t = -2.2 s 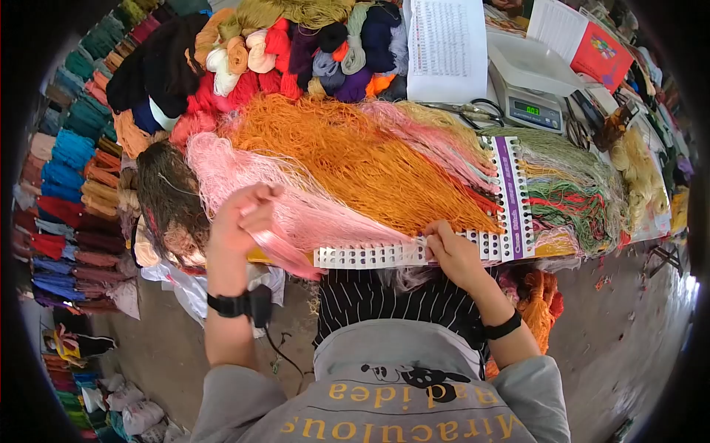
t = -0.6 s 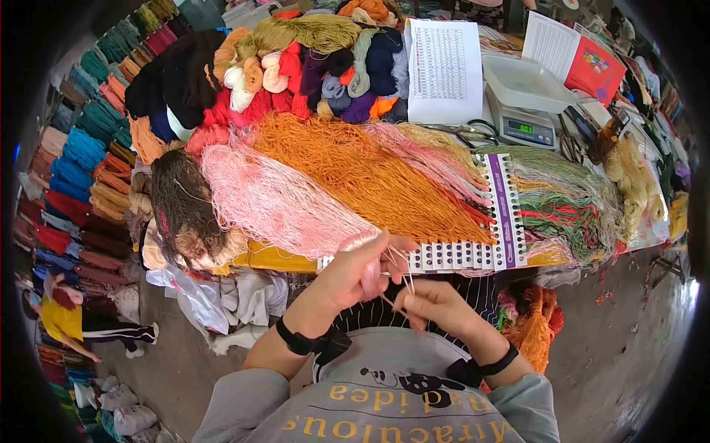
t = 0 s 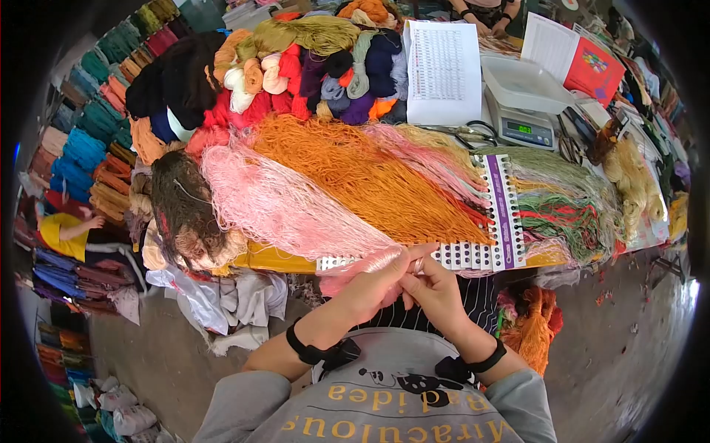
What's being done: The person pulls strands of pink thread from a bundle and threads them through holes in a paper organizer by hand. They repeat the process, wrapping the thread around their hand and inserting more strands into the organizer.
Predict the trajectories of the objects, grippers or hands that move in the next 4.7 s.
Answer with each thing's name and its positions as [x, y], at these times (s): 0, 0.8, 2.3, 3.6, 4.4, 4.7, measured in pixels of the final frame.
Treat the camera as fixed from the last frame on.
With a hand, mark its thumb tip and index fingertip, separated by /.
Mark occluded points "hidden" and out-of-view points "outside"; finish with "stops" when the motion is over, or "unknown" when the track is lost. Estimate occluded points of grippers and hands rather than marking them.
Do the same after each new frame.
pink thread bundle: [364, 266] [363, 272] [364, 259] [264, 260] [362, 258] [359, 256]
white perforated paper organizer: [372, 264] [372, 264] [372, 264] [372, 264] [389, 260] [384, 261]
small bunch of pink strands: [417, 267] [418, 283] [412, 266] [565, 278] [426, 252] [424, 253]
left hand: [400, 247]/[430, 249] [361, 223]/[404, 230] [394, 242]/[432, 253] [262, 230]/[280, 217] [427, 255]/[425, 253] [424, 250]/[427, 257]

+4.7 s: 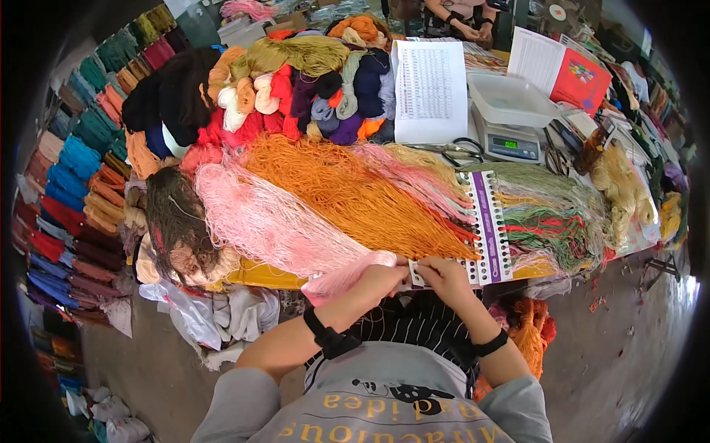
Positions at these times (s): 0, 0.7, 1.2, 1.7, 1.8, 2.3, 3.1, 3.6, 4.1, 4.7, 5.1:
pink thread bundle: [348, 274] [342, 268] [354, 272] [274, 254] [266, 230] [327, 284] [343, 285] [342, 282] [346, 278] stops
white perforated paper organizer: [372, 278] [368, 279] [368, 277] [369, 282] [369, 281] [384, 286] [370, 282] stops
small bunch of pink strands: [410, 269] [392, 269] [414, 263] [341, 238] [333, 221] hidden hidden hidden hidden hidden hidden
small bunch of pink strands: hidden hidden hidden hidden hidden hidden [384, 289] [388, 292] [390, 296] stops
left hand: [411, 266]/[414, 274] [392, 253]/[395, 269] [416, 275]/[420, 275] [261, 202]/[268, 202] [249, 174]/[254, 176] [340, 256]/[356, 255] [340, 242]/[378, 243] [342, 239]/[377, 243] [343, 236]/[381, 241] [350, 238]/[389, 240] [350, 238]/[390, 242]
right hand: [421, 269]/[422, 268] [418, 269]/[424, 261] [425, 267]/[427, 263] [425, 265]/[427, 262] [425, 266]/[427, 262] [403, 282]/[402, 274] [402, 278]/[397, 288] [408, 277]/[403, 289] [413, 275]/[407, 290] [413, 278]/[407, 290] [419, 279]/[411, 292]

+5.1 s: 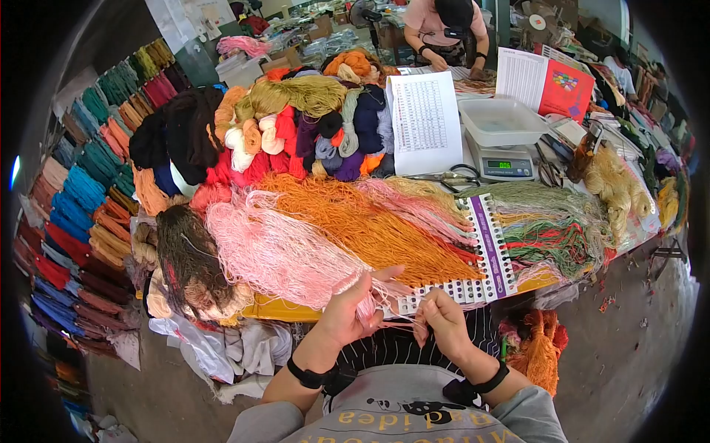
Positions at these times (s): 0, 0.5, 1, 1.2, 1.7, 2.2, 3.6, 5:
pink thread bundle: [365, 307] [364, 307] [369, 308] [371, 305] [371, 298] [373, 298] [308, 315] [364, 293]
white perforated paper organizer: [385, 308] [385, 308] [385, 308] [385, 308] [385, 308] [385, 308] [385, 308] [399, 303]
small bunch of pink strands: [408, 319] [407, 321] [403, 328] [418, 313] [413, 299] [414, 295] [550, 300] [415, 287]
left hand: [363, 269]/[399, 269] [363, 267]/[398, 268] [370, 267]/[404, 273] [367, 273]/[404, 296] [395, 282]/[425, 283] [399, 283]/[423, 280] [330, 270]/[347, 265] [410, 286]/[413, 295]
right hand: [428, 301]/[421, 313] [425, 299]/[419, 312] [415, 316]/[408, 332] [451, 293]/[438, 307] [400, 309]/[400, 308] [403, 304]/[404, 305] [506, 271]/[506, 266] [436, 292]/[440, 283]

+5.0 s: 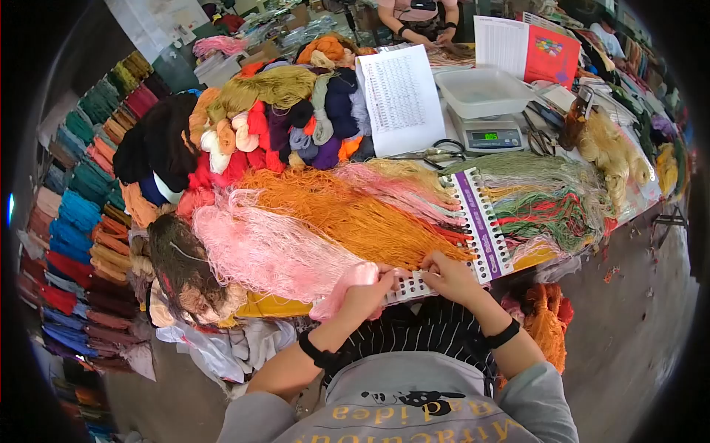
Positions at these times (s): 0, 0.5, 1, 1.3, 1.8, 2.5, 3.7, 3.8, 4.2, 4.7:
pink thread bundle: [348, 284] [355, 274] [365, 284] [302, 292] [310, 278] [370, 301] stops
white perforated paper organizer: [383, 292] [384, 291] [382, 291] [381, 293] [370, 297] [362, 301] stops
small bunch of pink strands: [402, 274] [393, 267] [416, 280] [362, 263] hidden hidden hidden hidden hidden hidden
small bunch of pink strands: hidden hidden hidden hidden hidden [399, 288] [404, 316] [405, 316] [407, 313] [403, 322]
left hand: [395, 273]/[400, 281] [375, 260]/[386, 271] [411, 275]/[411, 277] [285, 245]/[293, 252] [321, 259]/[330, 255] [366, 265]/[401, 268] [361, 264]/[395, 265] [361, 264]/[396, 265] [360, 262]/[395, 265] [367, 266]/[402, 273]
right hand: [424, 277]/[428, 267] [423, 276]/[429, 268] [429, 270]/[428, 268] [428, 267]/[430, 266] [419, 285]/[418, 280] [419, 291]/[414, 300] [419, 298]/[417, 309] [420, 298]/[418, 308] [422, 298]/[417, 307] [414, 313]/[406, 326]

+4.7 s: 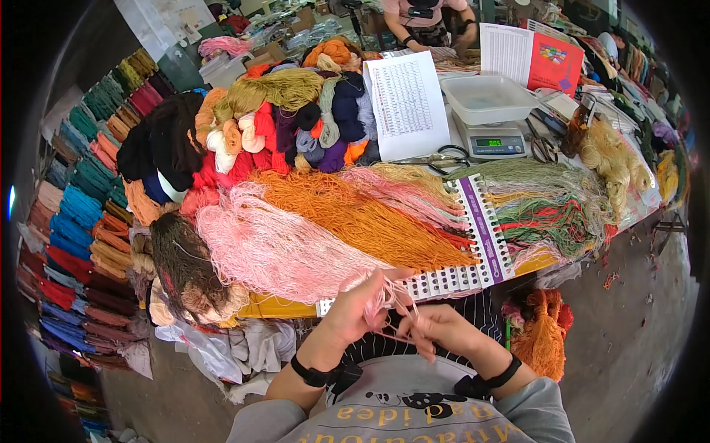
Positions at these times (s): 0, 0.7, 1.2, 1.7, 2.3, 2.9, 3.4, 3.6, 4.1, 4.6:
pink thread bundle: [374, 303] [378, 300] [374, 303] [378, 303] [371, 302] [369, 298] [335, 306] [290, 310] [223, 314] [359, 305]
white perforated paper organizer: [375, 298] [375, 298] [375, 298] [375, 298] [375, 298] [375, 298] [375, 298] [375, 298] [375, 298] [398, 300]
small bunch of pink strands: [408, 323] [414, 292] [416, 300] [414, 294] [408, 306] [408, 308] [417, 295] [491, 281] [526, 311] [434, 282]
left hand: [373, 268]/[407, 276] [390, 277]/[421, 280] [371, 268]/[402, 270] [382, 269]/[412, 273] [369, 265]/[396, 264] [368, 266]/[397, 266] [322, 259]/[340, 280] [236, 258]/[244, 261] [171, 273]/[180, 258] [414, 275]/[426, 280]
right hand: [420, 315]/[411, 328] [411, 301]/[408, 300] [427, 295]/[420, 307] [430, 294]/[420, 307] [422, 292]/[417, 305] [420, 296]/[414, 307] [463, 279]/[459, 282] [572, 245]/[559, 245] [645, 250]/[641, 245] [445, 274]/[445, 272]

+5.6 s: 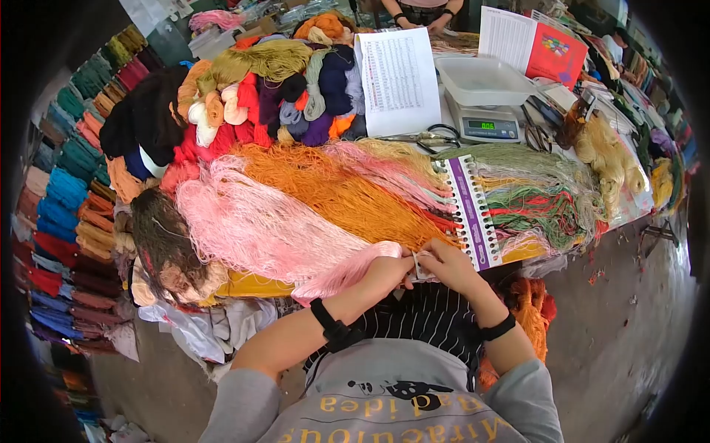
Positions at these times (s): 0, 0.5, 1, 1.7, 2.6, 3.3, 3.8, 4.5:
pink thread bundle: [355, 266] [353, 266] [340, 268] [358, 247] [251, 243] [348, 237] [335, 228] [334, 231]
white perforated paper organizer: [375, 277] [362, 279] [357, 277] [371, 273] [369, 275] [385, 268] [380, 269] [378, 274]
small bunch of pink strands: [415, 264] [415, 265] [394, 264] [391, 241] [327, 220] hidden hidden hidden
left hand: [417, 257]/[419, 264] [415, 258]/[417, 263] [391, 253]/[399, 265] [389, 244]/[401, 240] [230, 179]/[235, 179] [383, 239]/[383, 227] [364, 225]/[364, 217] [357, 224]/[357, 215]

